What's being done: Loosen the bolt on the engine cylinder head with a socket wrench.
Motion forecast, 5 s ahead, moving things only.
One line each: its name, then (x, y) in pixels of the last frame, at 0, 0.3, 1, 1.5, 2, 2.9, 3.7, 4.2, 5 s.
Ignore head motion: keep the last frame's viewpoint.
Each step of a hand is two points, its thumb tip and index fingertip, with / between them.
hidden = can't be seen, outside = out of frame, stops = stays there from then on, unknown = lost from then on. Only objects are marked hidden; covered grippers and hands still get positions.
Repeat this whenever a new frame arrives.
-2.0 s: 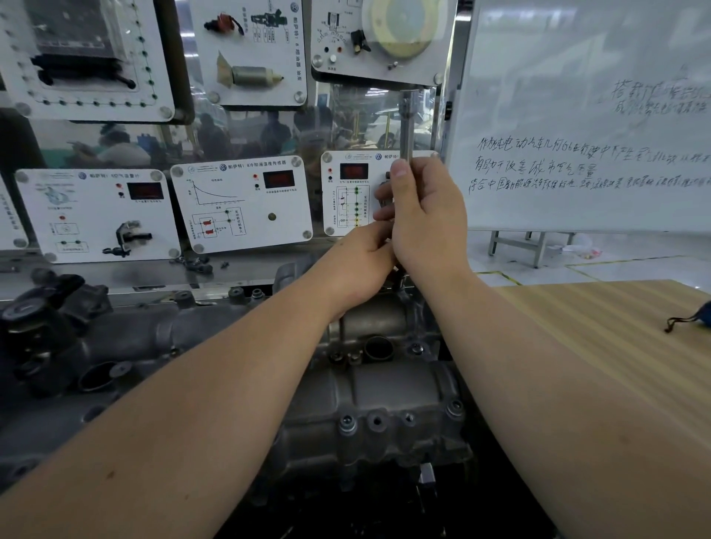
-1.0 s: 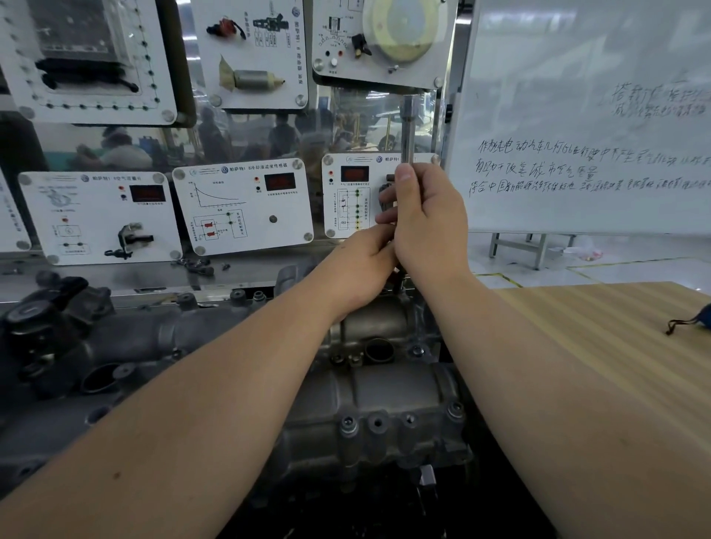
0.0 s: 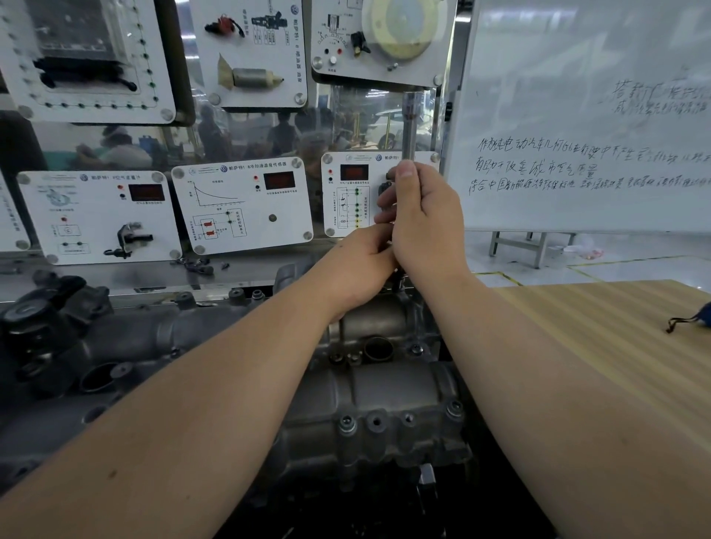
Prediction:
right hand: (407, 161)/(386, 175) (401, 163)/(396, 174) (398, 161)/(396, 165) (399, 166)/(392, 176) (396, 168)/(392, 171) (398, 166)/(392, 173) (401, 162)/(398, 164) (402, 161)/(401, 165) (408, 162)/(387, 182)

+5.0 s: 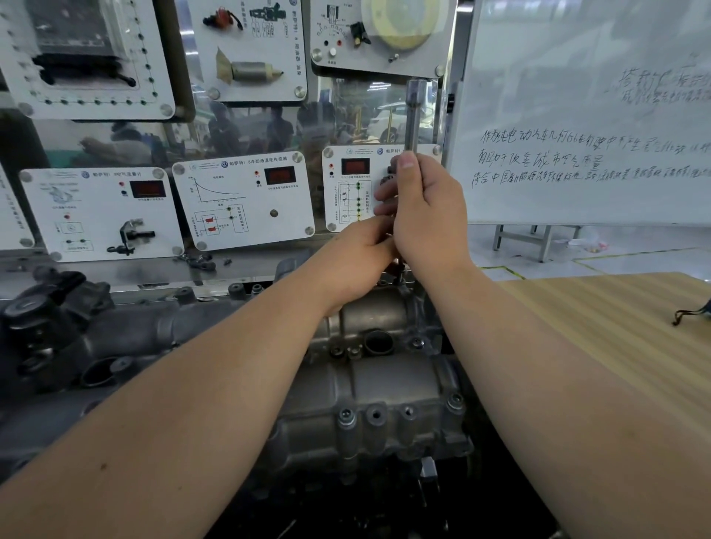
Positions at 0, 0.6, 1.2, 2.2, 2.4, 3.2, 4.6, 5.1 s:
left hand: (398, 238)/(416, 241) (399, 238)/(411, 240) (401, 237)/(413, 238) (401, 222)/(416, 234) stops
right hand: (407, 153)/(386, 174) (401, 150)/(398, 160) (408, 150)/(400, 164) (413, 147)/(397, 161) stops

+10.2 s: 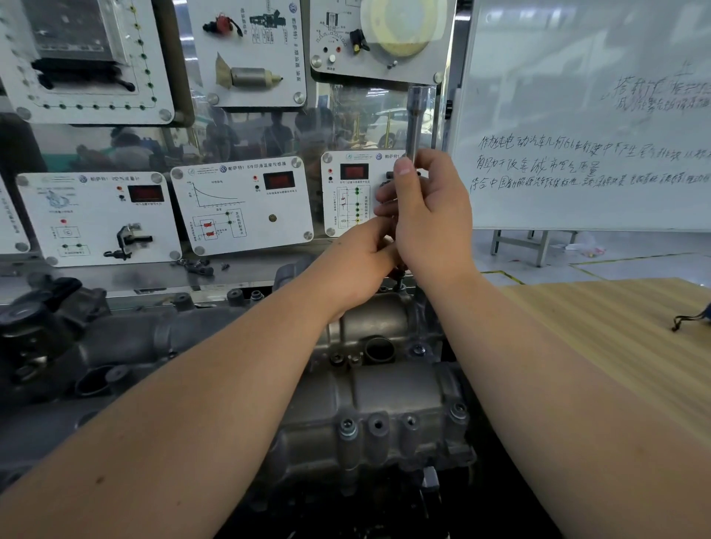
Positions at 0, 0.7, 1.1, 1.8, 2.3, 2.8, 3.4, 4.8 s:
right hand: (402, 158)/(396, 160) (409, 151)/(399, 156) (416, 150)/(401, 157) (413, 153)/(400, 160) (413, 153)/(396, 170) (411, 155)/(395, 169) (406, 154)/(403, 157) (406, 161)/(400, 161)

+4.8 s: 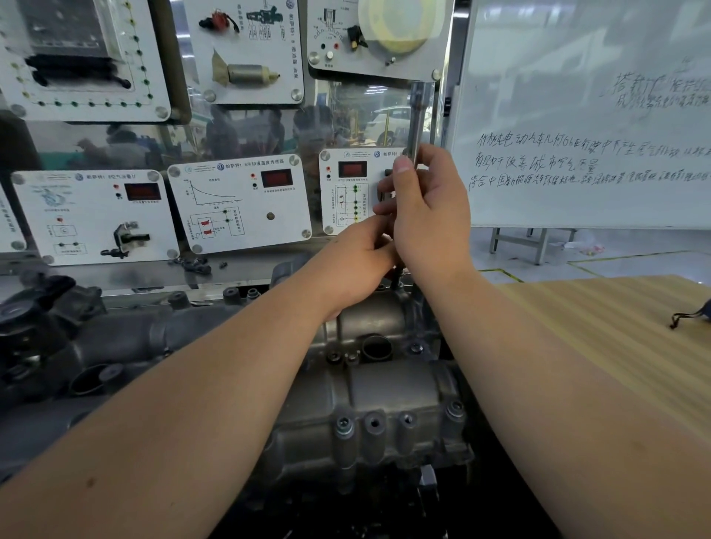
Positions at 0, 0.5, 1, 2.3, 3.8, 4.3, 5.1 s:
chrome socket extension bar with bit: (412, 170) (410, 171) (409, 171) (413, 172) (411, 171) (432, 150) outside
long dark bolt: hidden hidden hidden hidden (401, 282) (397, 275) outside
left hand: (399, 243)/(411, 238) (403, 241)/(416, 238) (401, 237)/(418, 237) (400, 239)/(414, 240) (397, 284)/(399, 278) (400, 261)/(403, 248) outside
right hand: (403, 157)/(397, 157) (407, 153)/(394, 167) (410, 153)/(392, 162) (411, 150)/(391, 169) (405, 158)/(392, 179) (423, 138)/(405, 162) outside

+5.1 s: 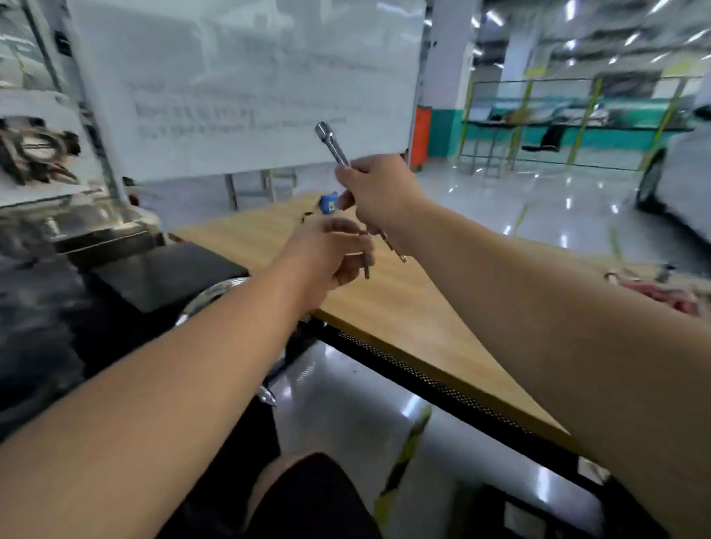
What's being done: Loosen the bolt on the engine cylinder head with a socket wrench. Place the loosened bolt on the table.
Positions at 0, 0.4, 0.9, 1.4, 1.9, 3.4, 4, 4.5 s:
chrome socket extension bar with bit: (361, 191) (558, 272) (574, 270) (581, 257) (583, 255) (570, 266) (466, 241) (489, 232)
long dark bolt: (366, 258) (529, 362) (571, 378) hidden hidden (629, 389) (616, 401) (616, 401)
ratchet wrench with black handle: hidden (647, 377) (647, 377) (647, 377) (647, 377) (651, 378) (644, 385) (638, 390)
left hand: (366, 246)/(359, 232) (534, 343)/(537, 338) (564, 343)/(556, 343) (687, 451)/(658, 401) (644, 374)/(610, 386) (657, 431)/(597, 391) (445, 338)/(434, 319) (481, 361)/(472, 339)
right hand: (343, 173)/(340, 193) (532, 259)/(531, 273) (552, 253)/(547, 265) (558, 236)/(552, 252) (561, 233)/(555, 251) (548, 244)/(550, 266) (445, 220)/(441, 236) (464, 213)/(459, 228)

